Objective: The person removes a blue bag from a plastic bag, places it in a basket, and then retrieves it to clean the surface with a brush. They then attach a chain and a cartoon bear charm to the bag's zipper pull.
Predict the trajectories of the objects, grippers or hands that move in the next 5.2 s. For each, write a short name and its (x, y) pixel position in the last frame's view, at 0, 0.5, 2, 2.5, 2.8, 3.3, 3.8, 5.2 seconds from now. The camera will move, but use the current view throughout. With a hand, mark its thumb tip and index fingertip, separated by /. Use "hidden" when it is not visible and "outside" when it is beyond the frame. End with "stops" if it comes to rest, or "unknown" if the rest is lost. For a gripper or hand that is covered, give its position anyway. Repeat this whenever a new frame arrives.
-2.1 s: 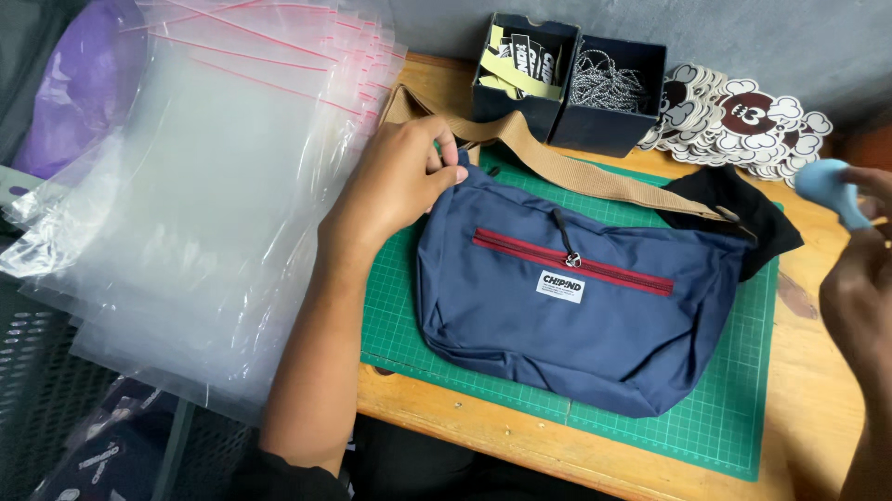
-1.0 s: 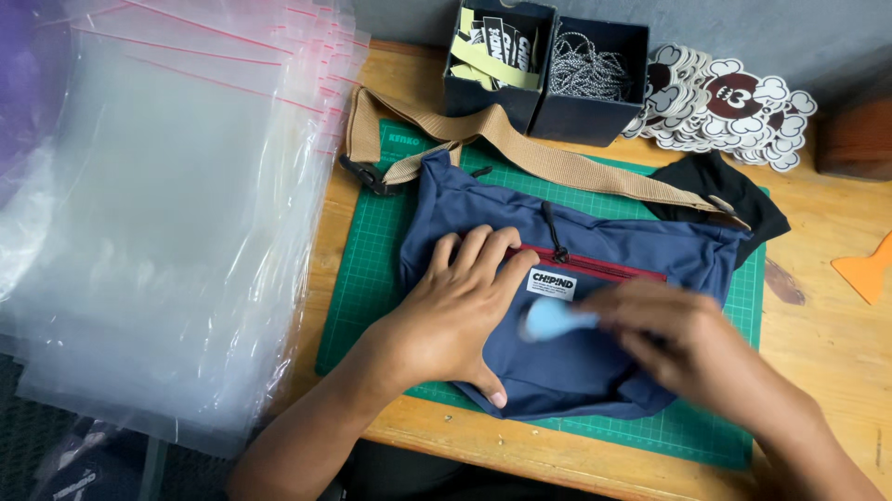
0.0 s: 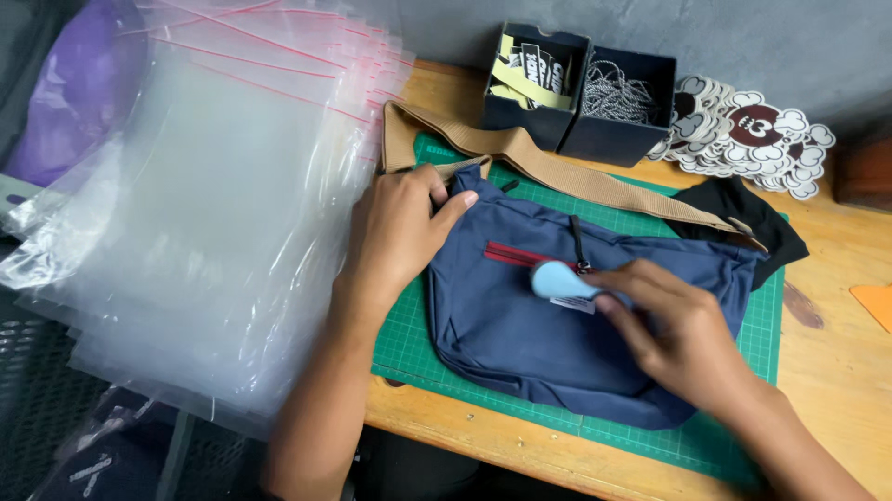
navy blue bag with red zipper and tan strap: (584, 299) (587, 307) (590, 305) (598, 299) (599, 298) (597, 299) (600, 296) (609, 312)
small light blue brush: (566, 284) (475, 274) (483, 287) (479, 378) (529, 223) (497, 312) (556, 193) (530, 246)
left hand: (471, 195)/(439, 208) (446, 200)/(442, 215) (444, 239)/(438, 245) (446, 229)/(462, 228) (447, 230)/(465, 229) (449, 232)/(463, 220) (458, 230)/(462, 228) (483, 231)/(460, 240)
right hand: (601, 303)/(583, 282) (495, 271)/(487, 267) (503, 285)/(498, 292) (494, 359)/(486, 369) (556, 235)/(544, 230) (525, 304)/(516, 307) (581, 210)/(572, 198) (551, 255)/(543, 246)

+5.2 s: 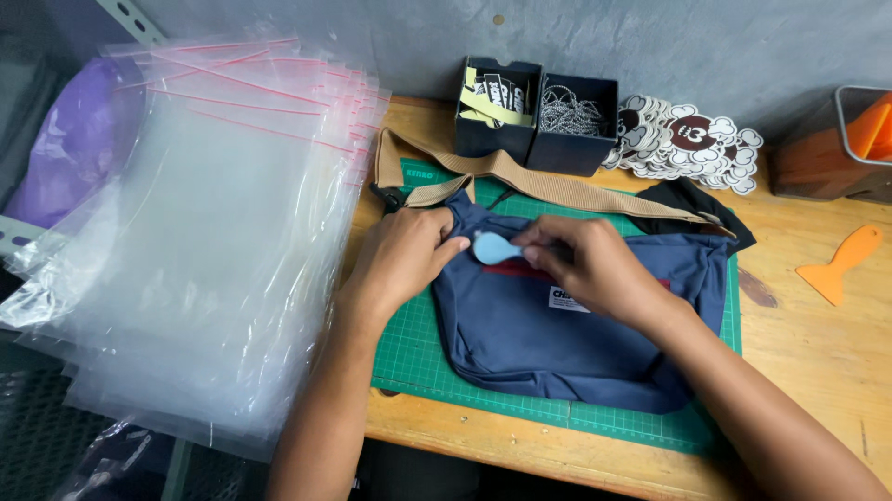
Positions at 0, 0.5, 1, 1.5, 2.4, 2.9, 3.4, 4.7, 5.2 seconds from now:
small light blue brush: (503, 249) (632, 247) (680, 259) (654, 349) (717, 288) (706, 315) (583, 371) (600, 287) (613, 267)
left hand: (460, 239)/(440, 249) (472, 241)/(468, 207) (518, 291)/(525, 244) (521, 270)/(517, 234) (572, 414)/(552, 247) (570, 416)/(551, 248) (487, 387)/(526, 239) (544, 397)/(530, 354) (551, 351)/(546, 349)
right hand: (523, 255)/(515, 248) (662, 258)/(648, 246) (719, 261)/(702, 260) (680, 335)/(665, 342) (755, 280)/(740, 287) (740, 305)/(723, 308) (599, 354)/(586, 366) (605, 305)/(609, 281) (615, 282)/(621, 271)

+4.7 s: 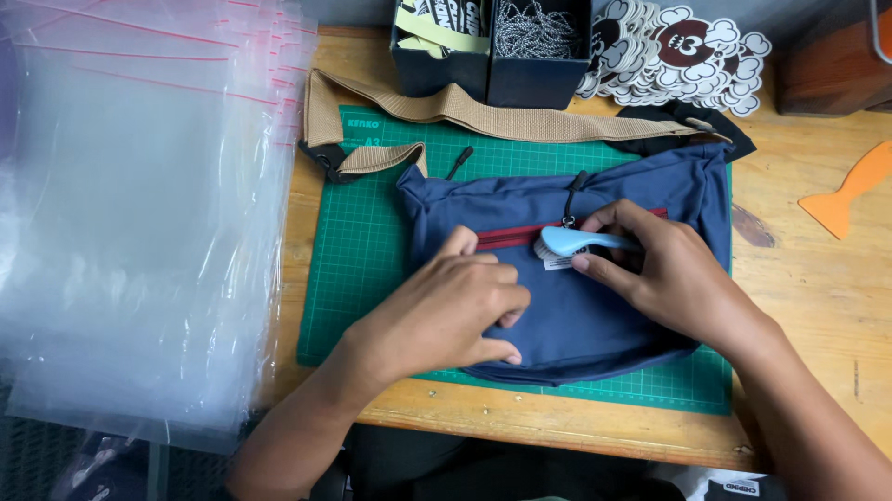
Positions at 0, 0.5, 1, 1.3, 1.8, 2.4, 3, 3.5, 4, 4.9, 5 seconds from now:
navy blue bag with red zipper and tan strap: (569, 264) (568, 256) (536, 201) (536, 209) (551, 213) (555, 218) (552, 213) (546, 210) (552, 213) stops
small light blue brush: (576, 242) (589, 219) (574, 252) (596, 268) (617, 273) (620, 265) (543, 346) (623, 277) (626, 237) (610, 211) (630, 196)
left hand: (515, 369)/(497, 326) (522, 320)/(515, 319) (501, 239)/(498, 247) (504, 251)/(493, 254) (512, 314)/(504, 247) (513, 260)/(495, 275) (514, 256)/(522, 243) (508, 252)/(514, 244) (537, 282)/(506, 260) (522, 279)/(512, 267) (514, 281)/(511, 270)
right hand: (581, 263)/(586, 234) (592, 236)/(599, 223) (551, 301)/(589, 254) (566, 280)/(565, 246) (588, 237)/(589, 262) (601, 229)/(596, 252) (562, 335)/(523, 328) (645, 284)/(636, 276) (617, 257)/(619, 231) (593, 252)/(596, 215) (629, 230)/(625, 169)

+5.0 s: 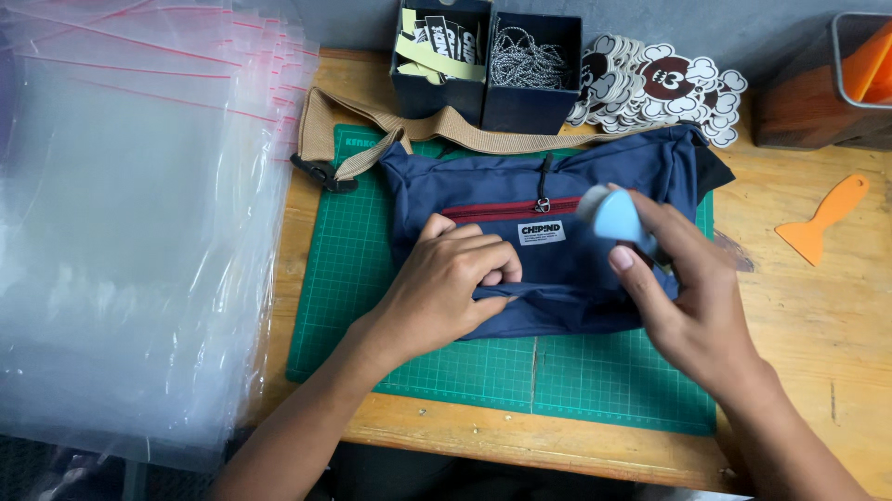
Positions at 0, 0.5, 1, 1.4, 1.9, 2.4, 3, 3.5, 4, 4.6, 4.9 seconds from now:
navy blue bag with red zipper and tan strap: (545, 235) (544, 231) (544, 230) (551, 277) (547, 277) (531, 239) (532, 243) (519, 240) (512, 233) (508, 252) (509, 254)
small light blue brush: (619, 220) (540, 338) (563, 231) (515, 281) (603, 239) (663, 229) (654, 238) (679, 212) (665, 206) (673, 190) (674, 188)
left hand: (507, 300)/(504, 289) (476, 273)/(488, 286) (487, 325)/(472, 292) (442, 354)/(429, 313) (481, 369)/(479, 309) (489, 316)/(516, 263) (613, 333)/(586, 314) (599, 278)/(580, 290) (585, 247)/(560, 266) (590, 323)/(598, 325) (643, 307)/(619, 327)
right hand: (618, 253)/(614, 195) (560, 354)/(544, 332) (592, 255)/(570, 223) (549, 280)/(521, 266) (635, 247)/(615, 228) (667, 241)/(669, 231) (666, 250)/(689, 271) (659, 230)/(673, 264) (636, 242)/(657, 230) (651, 204)/(655, 202) (656, 202)/(680, 223)

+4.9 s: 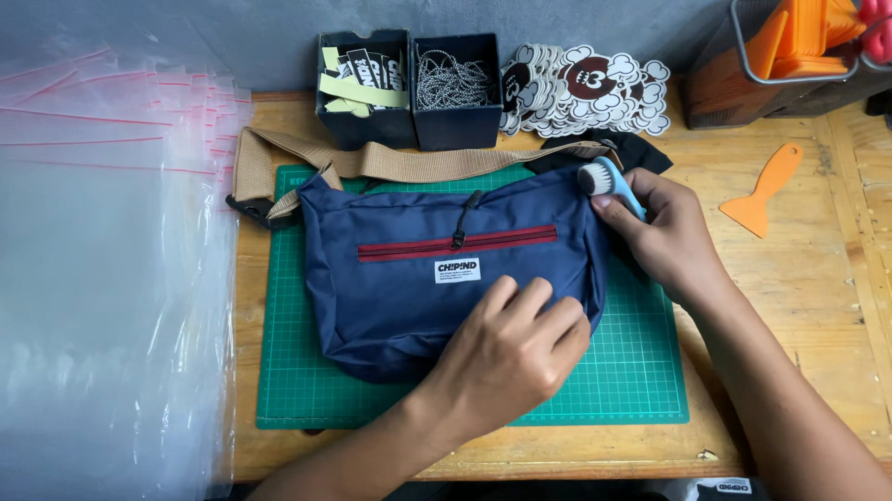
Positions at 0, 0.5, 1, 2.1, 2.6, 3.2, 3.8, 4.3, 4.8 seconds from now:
navy blue bag with red zipper and tan strap: (457, 271) (457, 277) (453, 279) (453, 282) (453, 293) (449, 290) (448, 287) (473, 296) (465, 295)
small light blue brush: (610, 184) (623, 177) (613, 266) (625, 275) (619, 201) (610, 314) (627, 169) (635, 155) (627, 170)
left hand: (580, 311)/(563, 332) (596, 321)/(553, 356) (561, 319)/(547, 362) (567, 335)/(552, 347) (555, 324)/(535, 331) (541, 303)/(534, 301) (556, 326)/(551, 329) (622, 411)/(630, 357) (333, 231)/(298, 279)
right hand: (596, 199)/(621, 217) (601, 190)/(632, 217) (635, 265)/(650, 283) (657, 274)/(653, 291) (636, 219)/(636, 230) (639, 316)/(621, 314) (651, 174)/(655, 188) (657, 162)/(656, 173) (627, 186)/(643, 186)

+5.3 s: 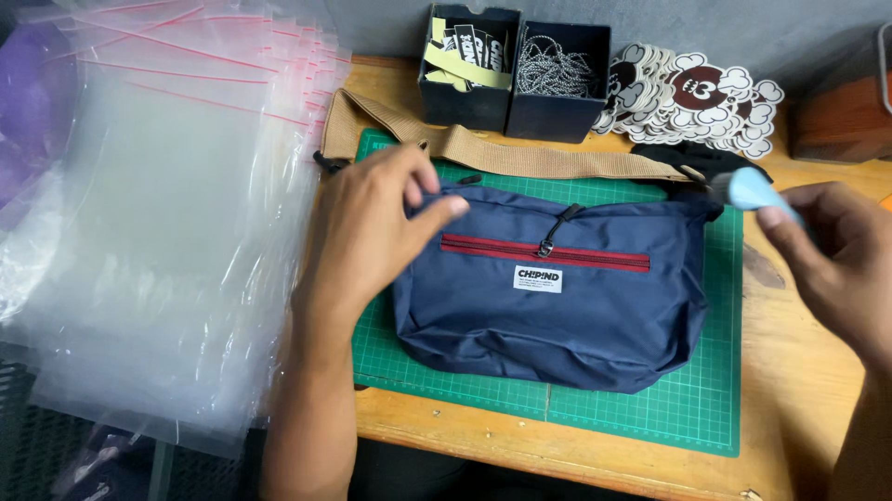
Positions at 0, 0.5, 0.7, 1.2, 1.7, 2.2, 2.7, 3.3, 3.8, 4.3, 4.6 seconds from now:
small light blue brush: (753, 193) (588, 373) (587, 377) (559, 254) (522, 369) (545, 440) (551, 430) (519, 318) (510, 348) (442, 410) (437, 462)
left hand: (463, 204)/(428, 198) (486, 346)/(484, 366) (446, 368)/(490, 367) (499, 372)/(502, 265) (496, 406)/(486, 247) (490, 418)/(487, 249) (468, 212)/(459, 205) (459, 213)/(465, 206) (420, 194)/(387, 214) (422, 218)/(392, 219) (403, 221)/(394, 219)
right hand: (764, 210)/(772, 214) (617, 374)/(621, 374) (620, 391)/(605, 379) (588, 278)/(560, 235) (545, 361)/(535, 366) (568, 405)/(539, 427) (574, 404)/(546, 414) (547, 321)/(525, 310) (538, 352)/(515, 337) (457, 390)/(442, 394) (446, 436)/(427, 447)

